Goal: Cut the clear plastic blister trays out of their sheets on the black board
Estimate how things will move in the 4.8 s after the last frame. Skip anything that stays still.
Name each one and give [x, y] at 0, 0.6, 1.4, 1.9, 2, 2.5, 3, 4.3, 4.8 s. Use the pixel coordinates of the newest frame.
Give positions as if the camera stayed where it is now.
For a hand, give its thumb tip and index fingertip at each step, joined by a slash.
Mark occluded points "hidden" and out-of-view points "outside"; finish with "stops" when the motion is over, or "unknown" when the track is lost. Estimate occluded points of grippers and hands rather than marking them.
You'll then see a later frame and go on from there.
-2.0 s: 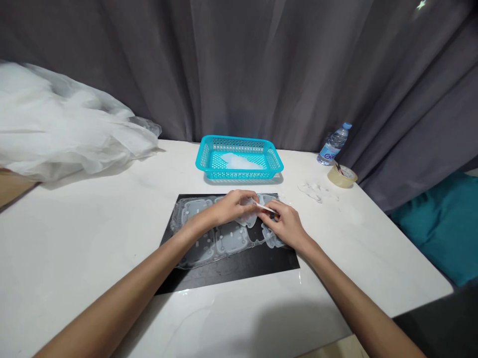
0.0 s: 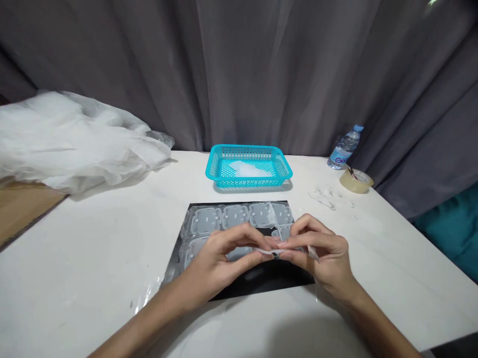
clear plastic sheet of blister trays: [230, 227] [230, 227] [230, 227] [230, 227] [230, 227] [230, 227] [238, 239] [223, 252] [220, 254]
single clear plastic blister tray: [270, 252] [273, 251] [277, 258] [278, 254] [278, 252] [319, 214] [381, 227] hidden hidden
white craft knife: [312, 251] [310, 254] [320, 219] [312, 231] [310, 229] [339, 201] [392, 216] [312, 262] [354, 220]
left hand: [267, 254]/[270, 254] [270, 256]/[273, 252] [270, 231]/[264, 243] [269, 228]/[261, 244] [269, 229]/[261, 244] [240, 217]/[236, 215] [213, 210]/[207, 208] unknown
right hand: [281, 255]/[282, 245] [282, 257]/[281, 246] [305, 219]/[285, 229] [295, 236]/[288, 228] [294, 237]/[287, 227] [331, 202]/[327, 202] [378, 217]/[378, 220] [296, 264]/[304, 269] [345, 203]/[328, 214]

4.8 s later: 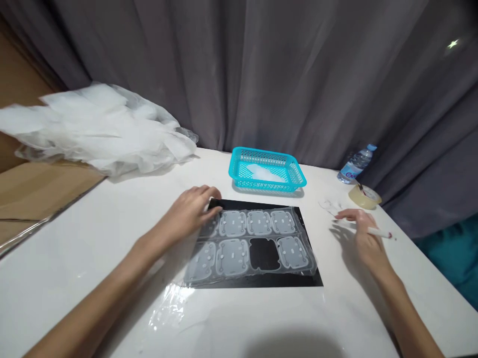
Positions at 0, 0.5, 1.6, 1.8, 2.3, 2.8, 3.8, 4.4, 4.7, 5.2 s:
white craft knife: [366, 229] [294, 229] [291, 233] [291, 236] [294, 239] [295, 244] [288, 255] [286, 213] stops
left hand: [228, 209]/[224, 206] [259, 251]/[263, 220] [261, 257]/[264, 230] [259, 258]/[262, 233] [259, 255]/[260, 245] [260, 255]/[261, 245] [258, 253]/[263, 241] [257, 254]/[264, 239] stops
right hand: [359, 212]/[340, 221] [267, 234]/[270, 234] [268, 237]/[268, 240] [268, 238]/[270, 242] [273, 238]/[273, 242] [274, 240]/[274, 246] [268, 241]/[254, 233] [264, 217]/[257, 216] [264, 223]/[257, 224] [265, 220]/[256, 220]

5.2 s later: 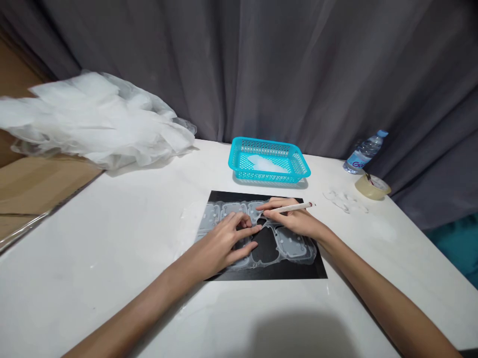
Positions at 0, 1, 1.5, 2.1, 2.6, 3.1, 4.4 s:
white craft knife: [288, 208] [288, 202] [283, 196] [285, 192] [288, 218] [278, 224] [292, 212]
left hand: [255, 245]/[264, 230] [262, 241]/[269, 227] [271, 242]/[273, 223] [269, 241]/[269, 228] [263, 215]/[266, 214] [267, 212]/[270, 215] [271, 215]/[273, 214]
right hand: [265, 212]/[256, 212] [265, 208]/[257, 209] [264, 210]/[257, 211] [263, 204]/[261, 210] [280, 207]/[282, 216] [280, 216]/[279, 221] [282, 212]/[280, 214]

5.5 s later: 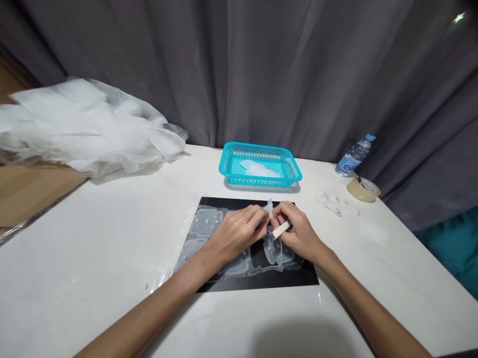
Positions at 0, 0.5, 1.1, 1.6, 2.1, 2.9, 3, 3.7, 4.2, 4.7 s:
clear plastic sheet of blister trays: [240, 244] [244, 244] [236, 245] [235, 247] [245, 243] [245, 243] [244, 243] [238, 251] stops
white craft knife: [281, 230] [286, 222] [266, 254] [261, 251] [293, 215] [294, 227] [287, 239] [257, 233] [258, 238] [260, 249]
left hand: [264, 220]/[265, 224] [261, 224]/[260, 221] [258, 222]/[253, 228] [258, 220]/[253, 227] [237, 225]/[228, 210] [238, 226]/[228, 217] [236, 223]/[227, 215] [226, 255]/[237, 220] [229, 255]/[233, 235] [228, 255]/[232, 240]
right hand: [275, 220]/[275, 223] [275, 217]/[278, 221] [252, 237]/[260, 233] [257, 232]/[258, 239] [281, 211]/[291, 213] [284, 214]/[288, 218] [277, 218]/[277, 226] [234, 241]/[234, 240] [236, 244]/[237, 245] [237, 249]/[234, 253]

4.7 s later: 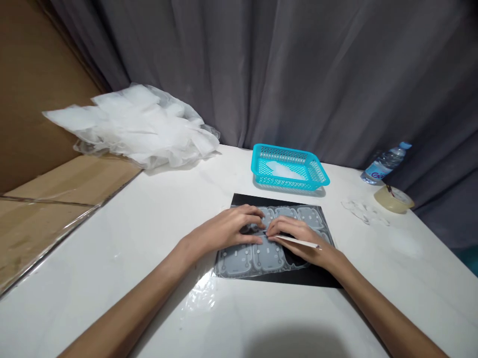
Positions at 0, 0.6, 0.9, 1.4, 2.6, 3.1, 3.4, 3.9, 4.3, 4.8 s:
white craft knife: [294, 241] [301, 244] [300, 245] [294, 255] [290, 229] [297, 229] [300, 231] [302, 235] [301, 222] [299, 221]
left hand: [264, 243]/[265, 231] [264, 241]/[266, 229] [264, 241]/[266, 228] [265, 239]/[268, 212] [260, 236]/[253, 205] [260, 227]/[242, 206] [260, 228]/[246, 217] [266, 221]/[255, 205] [267, 229]/[251, 209] [267, 230]/[259, 219]
right hand: [273, 239]/[269, 242] [281, 237]/[278, 243] [279, 237]/[276, 243] [273, 241]/[266, 244] [270, 228]/[268, 230] [276, 224]/[273, 226] [278, 224]/[274, 225] [279, 225]/[274, 227] [279, 216]/[278, 219] [278, 216]/[277, 217]

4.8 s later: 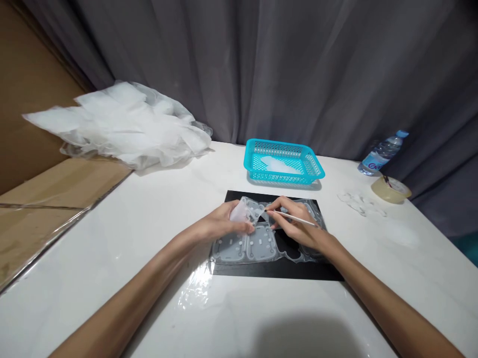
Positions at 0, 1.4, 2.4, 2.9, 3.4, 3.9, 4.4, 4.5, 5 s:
clear plastic sheet of blister trays: [266, 231] [266, 231] [259, 233] [258, 234] [261, 234] [259, 234] [259, 235] [259, 235] [256, 244]
white craft knife: [291, 217] [289, 224] [297, 249] [277, 258] [276, 255] [276, 261] [279, 263] [285, 266] [303, 236]
left hand: [259, 227]/[252, 216] [257, 226]/[251, 219] [260, 223]/[259, 223] [260, 223]/[256, 226] [262, 219]/[256, 228] [262, 218]/[255, 232] [263, 220]/[254, 234] [262, 219]/[255, 233] [245, 229]/[235, 226]
right hand: [270, 212]/[269, 214] [270, 219]/[265, 221] [280, 220]/[271, 216] [270, 229]/[263, 225] [267, 224]/[265, 218] [280, 222]/[268, 218] [278, 224]/[272, 223] [281, 225]/[273, 225] [276, 219]/[271, 223]

